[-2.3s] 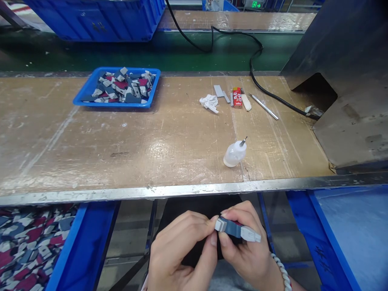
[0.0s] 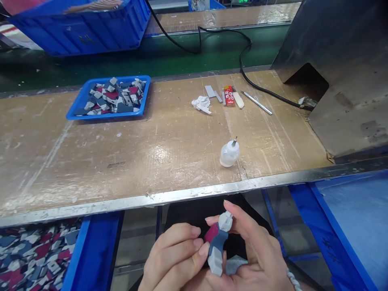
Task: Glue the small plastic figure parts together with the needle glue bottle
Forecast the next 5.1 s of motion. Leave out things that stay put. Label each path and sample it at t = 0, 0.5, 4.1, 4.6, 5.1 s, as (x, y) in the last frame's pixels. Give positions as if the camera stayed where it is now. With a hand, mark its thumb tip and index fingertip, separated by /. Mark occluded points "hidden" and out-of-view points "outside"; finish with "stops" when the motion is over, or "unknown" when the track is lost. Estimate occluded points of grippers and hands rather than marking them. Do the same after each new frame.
blue, maroon and grey plastic figure part: (218, 241) (221, 241) hidden (185, 203) (189, 234)
crumpled white tissue: (202, 104) (202, 104) (202, 104) (206, 99) (221, 208)
left hand: (213, 264)/(205, 250) (221, 252)/(209, 251) unknown
right hand: (214, 263)/(227, 206) (219, 265)/(230, 205) (297, 124)/(280, 122) (202, 92)/(208, 99) (221, 219)/(215, 221)

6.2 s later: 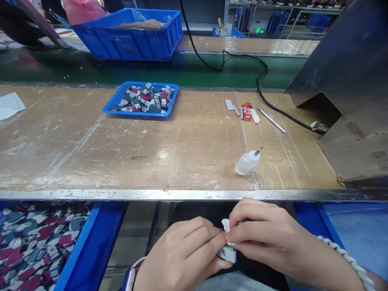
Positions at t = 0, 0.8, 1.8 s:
blue, maroon and grey plastic figure part: (227, 252) (229, 255) (227, 289)
crumpled white tissue: (227, 230) (231, 233) (287, 168)
left hand: (230, 260)/(230, 243) (230, 261)/(231, 248) outside/(228, 270)
right hand: (234, 243)/(228, 248) (242, 242)/(233, 250) (288, 170)/(292, 168)

